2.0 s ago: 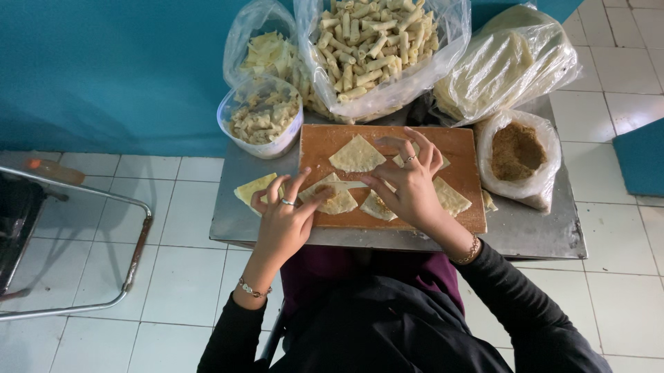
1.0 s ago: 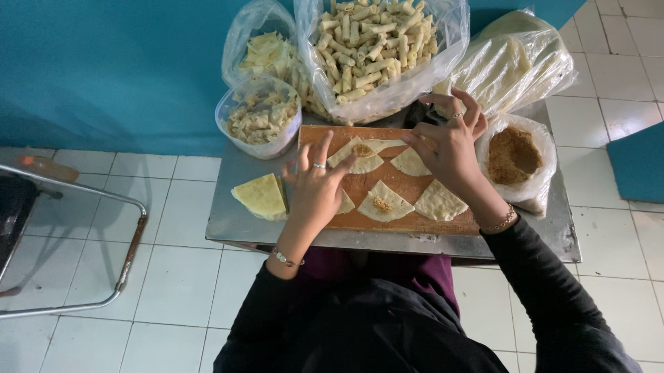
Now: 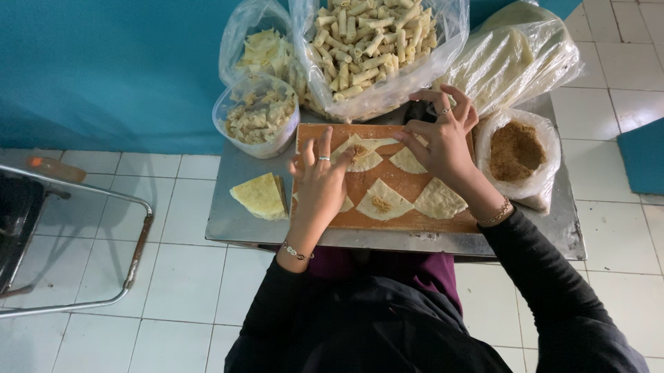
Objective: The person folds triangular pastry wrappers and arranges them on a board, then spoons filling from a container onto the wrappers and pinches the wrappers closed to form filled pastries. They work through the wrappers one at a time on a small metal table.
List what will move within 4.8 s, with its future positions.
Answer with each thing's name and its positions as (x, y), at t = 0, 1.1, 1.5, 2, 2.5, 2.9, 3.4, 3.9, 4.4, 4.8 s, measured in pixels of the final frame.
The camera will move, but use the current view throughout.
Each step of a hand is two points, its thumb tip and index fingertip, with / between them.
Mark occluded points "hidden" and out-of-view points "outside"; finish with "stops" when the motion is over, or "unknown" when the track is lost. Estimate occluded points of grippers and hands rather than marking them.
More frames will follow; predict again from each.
small pale plastic spoon: (382, 141) (472, 185) (459, 200) (457, 203) (458, 200) (458, 201) (455, 203) (455, 204) (527, 168) (522, 174)
left hand: (338, 174)/(351, 154) (374, 165)/(365, 164) (401, 212)/(401, 204) (416, 226)/(414, 216) (431, 222)/(448, 201) (429, 222)/(443, 200) (426, 223)/(430, 205) (421, 221)/(434, 207) (425, 215)/(429, 200) (422, 210)/(421, 198)
right hand: (395, 139)/(407, 135) (495, 187)/(504, 184) (483, 218)/(499, 211) (479, 227)/(489, 218) (480, 222)/(493, 212) (479, 222)/(493, 213) (479, 225)/(493, 218) (477, 223)/(491, 215) (543, 193)/(554, 197) (543, 176)/(554, 184)

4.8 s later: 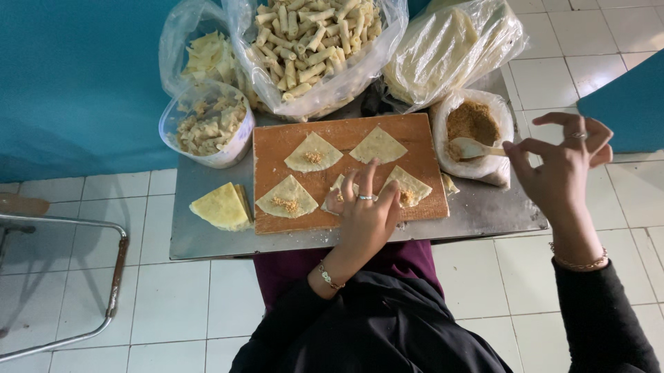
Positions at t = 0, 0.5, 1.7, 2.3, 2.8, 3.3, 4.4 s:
small pale plastic spoon: (488, 150) (477, 136) (415, 139) (435, 148) (416, 142) (420, 142) (440, 188)
left hand: (395, 199)/(393, 186) (370, 178)/(373, 165) (366, 172)/(368, 158) (371, 177)/(379, 162) (370, 168)/(379, 145) (371, 172)/(378, 148) (364, 191)/(365, 184)
right hand: (507, 150)/(518, 156) (506, 135)/(510, 143) (430, 142)/(443, 144) (456, 151)/(469, 155) (431, 145)/(444, 148) (436, 146)/(450, 151) (462, 212)/(473, 211)

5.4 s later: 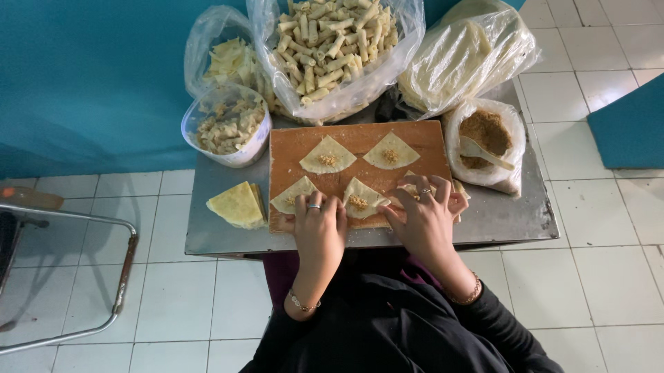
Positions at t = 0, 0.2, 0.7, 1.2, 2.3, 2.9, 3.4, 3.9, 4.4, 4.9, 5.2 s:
left hand: (342, 210)/(338, 210) (345, 212)/(340, 209) (354, 206)/(353, 193) (357, 206)/(363, 190) (359, 209)/(357, 203) (358, 207)/(354, 205) (358, 201)/(356, 199) (365, 210)/(356, 199) (364, 208)/(357, 202) (360, 202)/(356, 199) (359, 202)/(358, 195)
right hand: (381, 209)/(389, 197) (378, 209)/(384, 202) (383, 203)/(381, 186) (377, 203)/(378, 185) (373, 221)/(381, 195) (370, 209)/(373, 191) (368, 207)/(365, 196) (382, 213)/(371, 188) (388, 223)/(378, 191) (369, 206)/(371, 199) (368, 201)/(368, 199)

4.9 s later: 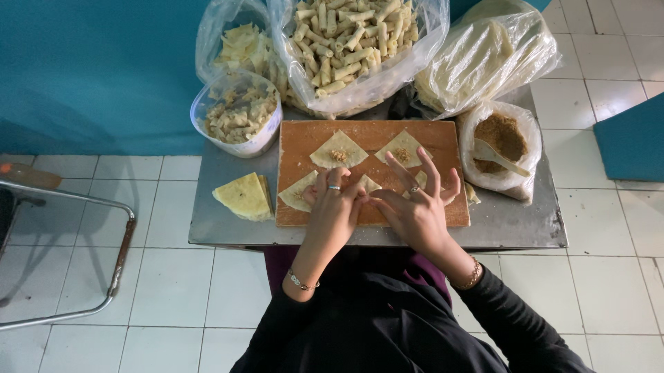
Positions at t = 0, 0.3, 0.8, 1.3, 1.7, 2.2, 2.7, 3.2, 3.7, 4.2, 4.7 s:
triangular pastry wrapper: (368, 190) (368, 188) (366, 187) (365, 184) (364, 183) (363, 178) (358, 173) (385, 134) hidden hidden hidden
left hand: (365, 199)/(361, 196) (364, 199)/(363, 192) (366, 196)/(364, 190) (366, 197)/(361, 188) (362, 193)/(361, 185) (351, 189)/(355, 171) (337, 180)/(338, 166) (311, 176)/(315, 166) (295, 193)/(287, 190) (296, 191)/(296, 191) (314, 197)/(319, 177)
right hand: (374, 204)/(376, 197) (373, 199)/(373, 197) (374, 198)/(371, 192) (372, 197)/(370, 195) (370, 195)/(367, 189) (375, 193)/(363, 179) (367, 179)/(359, 169) (385, 139)/(389, 140) (349, 189)/(353, 183) (343, 204)/(346, 192) (337, 203)/(335, 187)

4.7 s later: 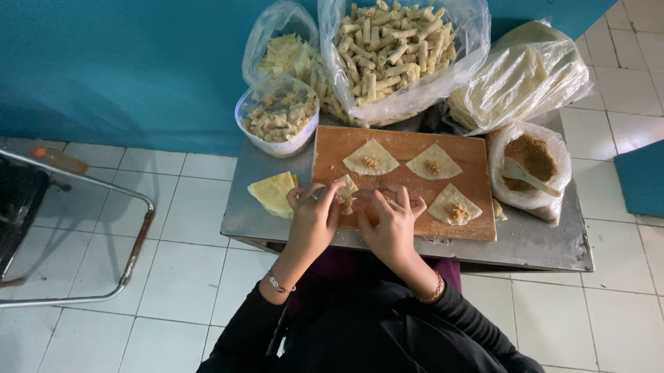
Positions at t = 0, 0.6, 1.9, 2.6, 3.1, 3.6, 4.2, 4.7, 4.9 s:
triangular pastry wrapper: (343, 195) (341, 194) (339, 189) (341, 186) (339, 184) (339, 182) (339, 176) (336, 169) (332, 169)
left hand: (335, 202)/(343, 184) (331, 205)/(331, 200) (331, 203)/(330, 197) (331, 196)/(331, 194) (332, 195)/(330, 192) (329, 191)/(334, 184) (327, 195)/(336, 171) (314, 175)/(328, 151) (306, 166)/(315, 150)
right hand: (357, 210)/(357, 195) (349, 214)/(350, 191) (340, 204)/(343, 199) (340, 203)/(342, 195) (342, 199)/(341, 189) (345, 194)/(341, 187) (347, 193)/(340, 181) (346, 179)/(341, 169) (340, 177)/(337, 164)

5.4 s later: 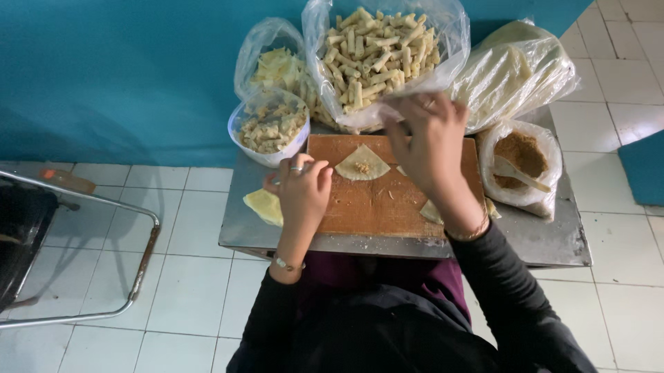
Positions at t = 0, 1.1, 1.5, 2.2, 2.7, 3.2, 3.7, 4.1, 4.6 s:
left hand: (329, 170)/(325, 168) (339, 170)/(329, 163) (335, 168)/(341, 162) (344, 170)/(358, 155) (352, 178)/(353, 169) (355, 170)/(353, 166) stops
right hand: (390, 115)/(385, 104) (372, 170)/(372, 158) (369, 168)/(369, 151) (363, 169)/(362, 144) (366, 178)/(361, 147) (364, 171)/(365, 154) (361, 166)/(361, 164) (361, 175)/(361, 161) (361, 166)/(359, 159)

